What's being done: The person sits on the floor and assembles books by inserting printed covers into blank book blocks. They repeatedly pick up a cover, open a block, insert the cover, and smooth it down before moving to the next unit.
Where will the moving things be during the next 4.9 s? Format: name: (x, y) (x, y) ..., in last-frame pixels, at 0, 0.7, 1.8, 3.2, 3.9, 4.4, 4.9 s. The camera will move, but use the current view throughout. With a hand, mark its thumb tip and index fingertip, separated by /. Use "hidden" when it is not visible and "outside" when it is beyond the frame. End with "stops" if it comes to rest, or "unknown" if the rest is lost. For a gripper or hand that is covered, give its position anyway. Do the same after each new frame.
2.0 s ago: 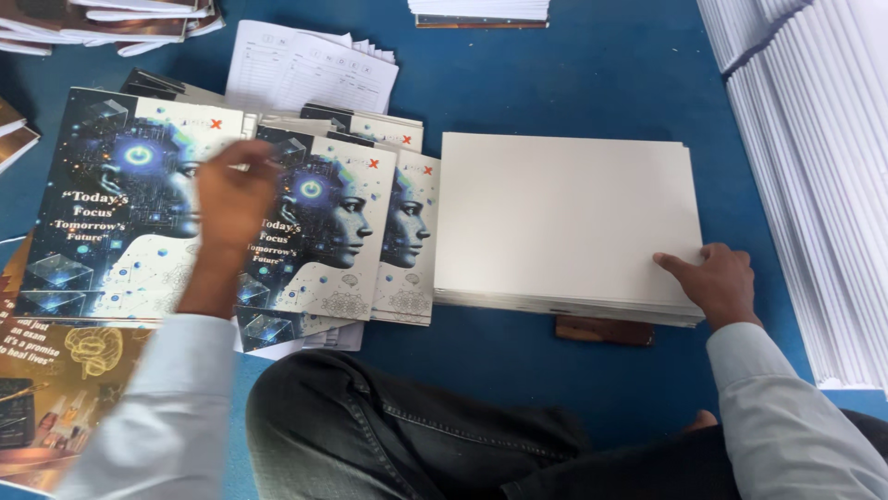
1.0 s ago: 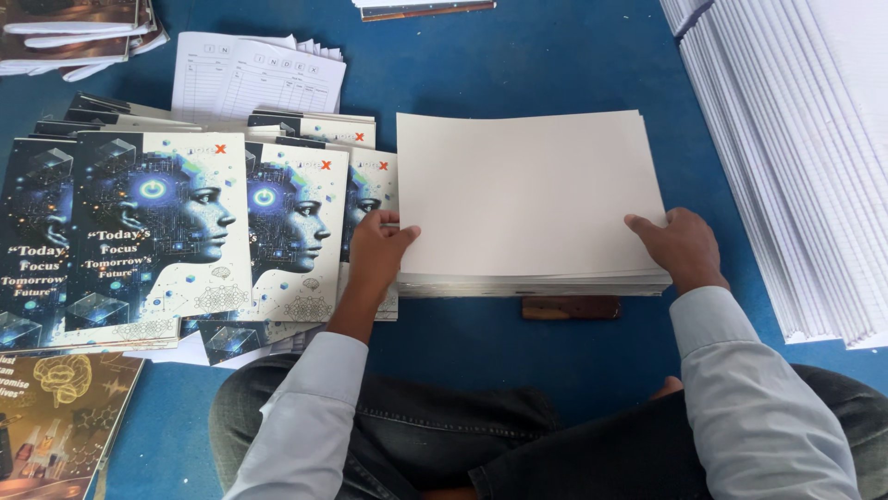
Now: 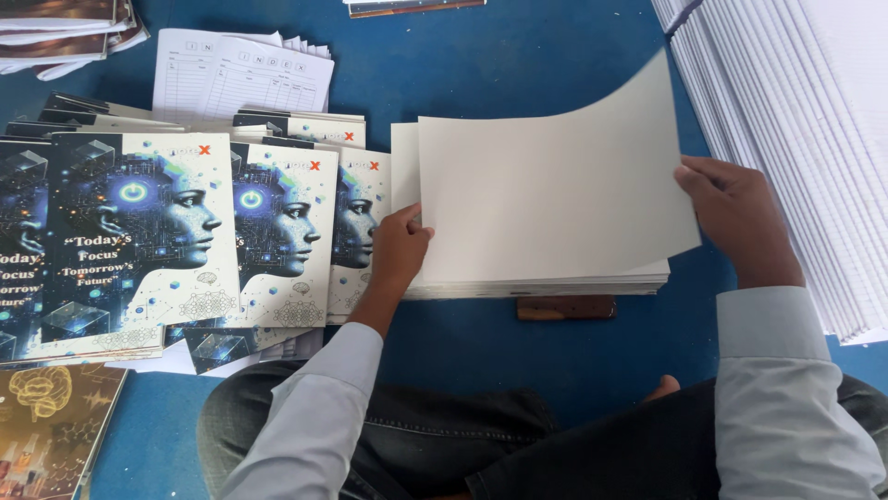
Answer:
printed notebook cover sheet: (548, 194) (517, 185) (492, 195) stops
left hand: (430, 231)/(419, 202) (433, 229)/(422, 203) (432, 226)/(428, 226) (432, 227)/(429, 219) (453, 230)/(456, 223) (467, 225)/(468, 209) (489, 233)/(488, 194)
right hand: (687, 174)/(682, 168) (538, 205)/(560, 143) (479, 225)/(509, 162) (472, 229)/(503, 167) (476, 224)/(507, 172) (554, 238)/(571, 244) (564, 302)/(568, 303)

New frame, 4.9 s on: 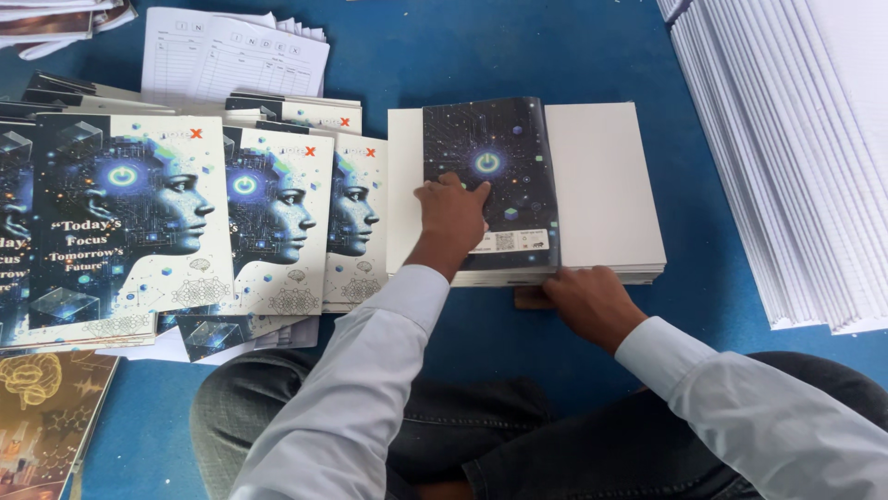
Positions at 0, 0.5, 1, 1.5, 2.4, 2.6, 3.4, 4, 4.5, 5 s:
printed notebook cover sheet: (491, 183) (491, 182) (491, 175) (495, 178) (494, 185) (495, 189) (506, 191) (485, 167) (338, 142) (161, 219)
brown wooden creasing block: (544, 297) (560, 281) (542, 230) (547, 137) (548, 192) (551, 247) (577, 323) stops
left hand: (485, 223)/(485, 183) (475, 215)/(482, 186) (488, 214)/(503, 185) (483, 218)/(502, 193) (478, 222)/(473, 190) (476, 221)/(475, 195) (482, 215)/(478, 187) (548, 198)/(498, 166) (259, 168)/(245, 115) (82, 259)/(93, 228)
right hand: (560, 293)/(564, 295) (578, 289)/(560, 279) (558, 248)/(545, 222) (565, 149)/(555, 143) (561, 195)/(544, 194) (569, 246)/(554, 242) (559, 258)/(583, 230) (569, 255)/(539, 218) (585, 237)/(598, 217) (617, 240)/(674, 237)

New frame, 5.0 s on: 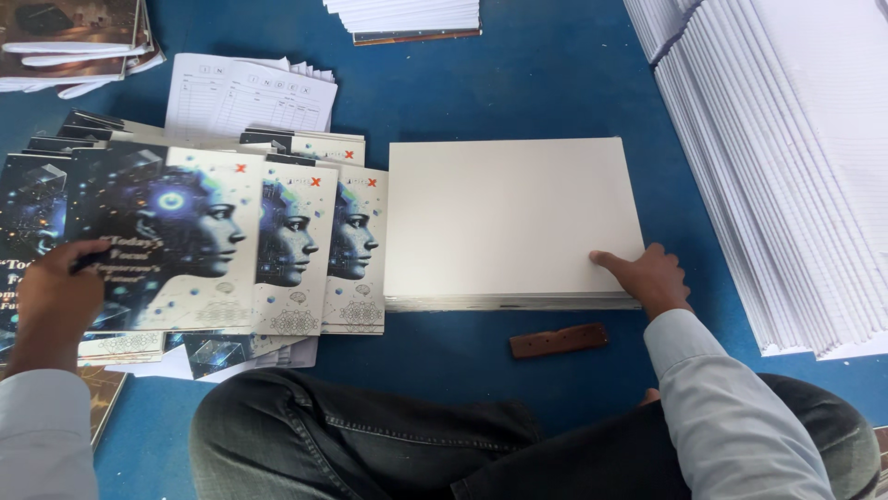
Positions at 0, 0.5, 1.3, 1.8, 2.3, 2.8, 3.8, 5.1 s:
printed notebook cover sheet: (164, 239) (192, 242) (310, 276) stops
printed notebook cover sheet: (511, 217) (513, 219) (509, 217) (508, 216) (520, 205) (537, 208) (512, 196) (490, 205)
left hand: (87, 276)/(99, 247) (168, 244)/(161, 220) (441, 267)/(395, 235) (427, 249)/(395, 226) (391, 230)/(372, 222) (431, 243)/(419, 227) (435, 242)/(420, 213) (436, 231)/(428, 226)
right hand: (593, 260)/(648, 257) (592, 261)/(636, 255) (600, 243)/(641, 251) (611, 241)/(642, 246) (661, 219)/(663, 218) (666, 208)/(670, 201) (508, 204)/(539, 153) (484, 217)/(509, 172)

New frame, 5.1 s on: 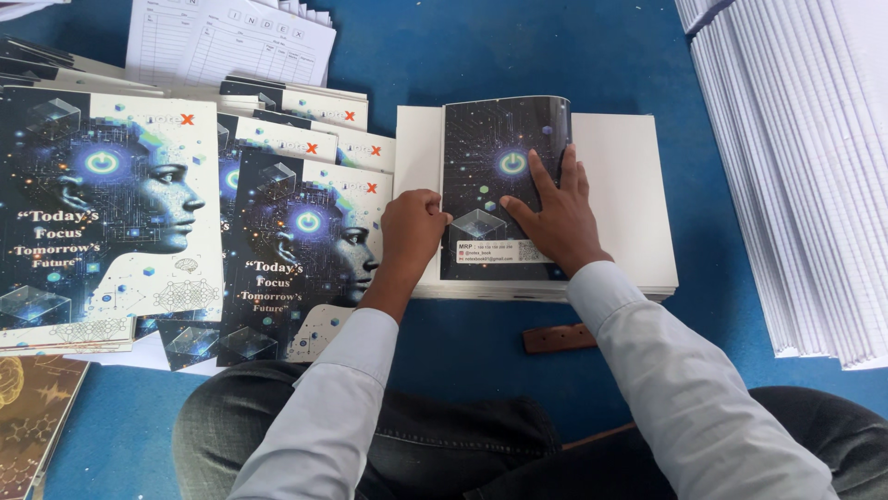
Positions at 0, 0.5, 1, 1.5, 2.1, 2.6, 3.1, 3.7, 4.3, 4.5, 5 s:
brown wooden creasing block: (561, 337) (561, 337) (561, 337) (561, 337) (555, 335) (546, 289) (550, 235) (567, 129) (560, 167) (558, 218) (561, 273)
left hand: (449, 215)/(441, 210) (445, 215)/(440, 199) (444, 213)/(446, 187) (479, 233)/(472, 215) (485, 244)/(496, 190) (488, 239)/(498, 190) (488, 265)/(497, 185) stops
right hand: (504, 203)/(533, 155) (501, 204)/(531, 156) (501, 203)/(530, 164) (521, 195)/(540, 172) (579, 337)/(569, 323) (574, 300)/(558, 289) (575, 255)/(568, 229) (591, 131)/(584, 134) (586, 170)/(569, 167) (586, 222)/(569, 217) (596, 284)/(578, 274)

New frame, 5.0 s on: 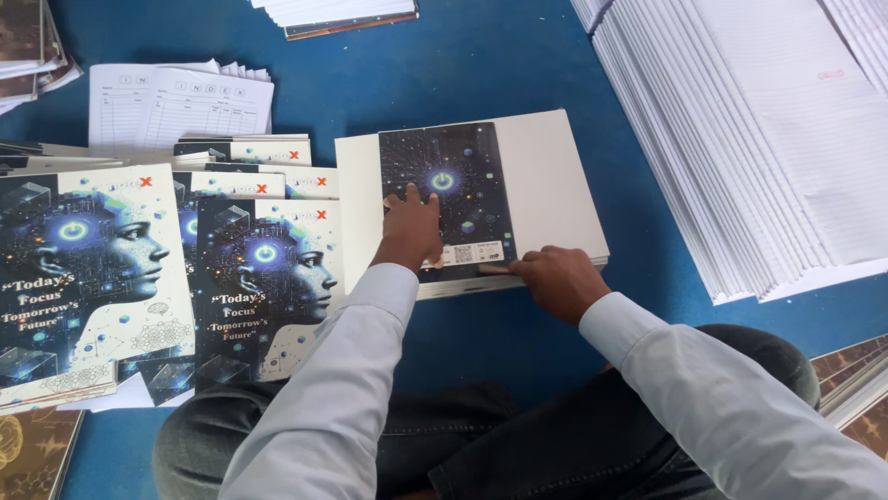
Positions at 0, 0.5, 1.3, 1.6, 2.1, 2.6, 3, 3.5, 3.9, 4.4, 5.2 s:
printed notebook cover sheet: (447, 201) (450, 202) (438, 185) (373, 172) (281, 219) (251, 238) (270, 237) stops
printed notebook cover sheet: hidden hidden (479, 204) (479, 204) (479, 204) (474, 204) (476, 202) (475, 197) (472, 187) (485, 194) (472, 183)
brown wooden creasing block: (511, 269) (520, 328) stops
left hand: (433, 267)/(431, 194) (437, 271)/(436, 200) (489, 223)/(463, 183) (353, 224)/(340, 176) (211, 276)/(218, 245) (179, 298)/(183, 274) (237, 271)/(216, 256) (332, 237)/(319, 221) (344, 225)/(323, 221) (370, 237)/(376, 231) (396, 231)/(381, 201)
right hand: (530, 273)/(514, 267) (512, 254)/(525, 227) (535, 193)/(507, 215) (540, 225)/(557, 208) (555, 237)/(602, 224) (568, 231)/(602, 224) (592, 206)/(612, 195) (599, 191)/(613, 182) (608, 187)/(608, 181) (608, 195)/(622, 179) (497, 191)/(484, 186)

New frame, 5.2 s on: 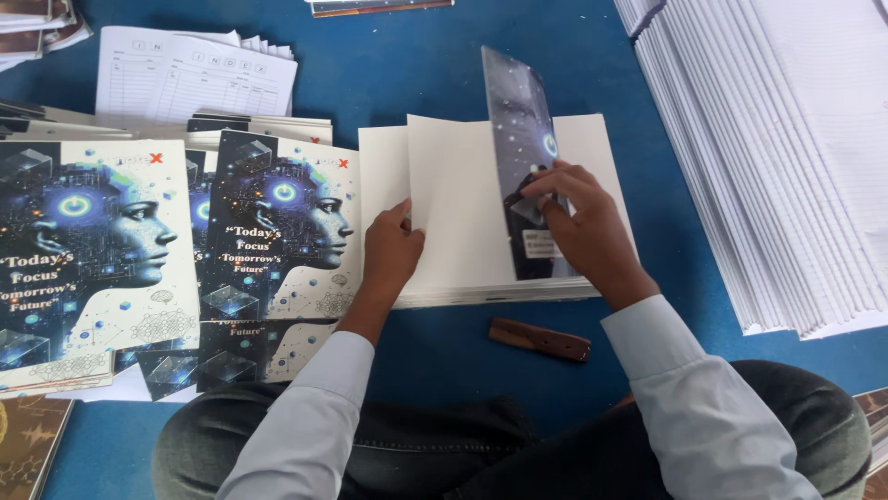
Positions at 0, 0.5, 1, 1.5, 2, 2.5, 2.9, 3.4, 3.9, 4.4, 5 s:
printed notebook cover sheet: (506, 187) (493, 187) (484, 196) (480, 199) (477, 199) (479, 201) (481, 197) (483, 201) (485, 203) (485, 205) (484, 212)
brown wooden creasing block: (538, 339) (538, 339) (538, 339) (538, 339) (538, 339) (538, 339) (538, 339) (524, 336) (519, 299) (523, 255) (523, 216)
left hand: (421, 231)/(407, 199) (422, 235)/(410, 212) (409, 226)/(415, 215) (423, 226)/(416, 214) (421, 229)/(417, 215) (423, 231)/(427, 223) (466, 253)/(453, 223) (467, 257)/(476, 200) (464, 262)/(478, 205) (462, 259)/(477, 207) (462, 254)/(478, 212)
right hand: (540, 201)/(525, 194) (493, 227)/(517, 153) (471, 229)/(497, 163) (464, 231)/(493, 165) (461, 231)/(491, 168) (459, 220)/(495, 170) (482, 200)/(505, 173) (520, 335)/(543, 327) (541, 307)/(533, 304) (549, 271)/(524, 246) (541, 232)/(526, 212)

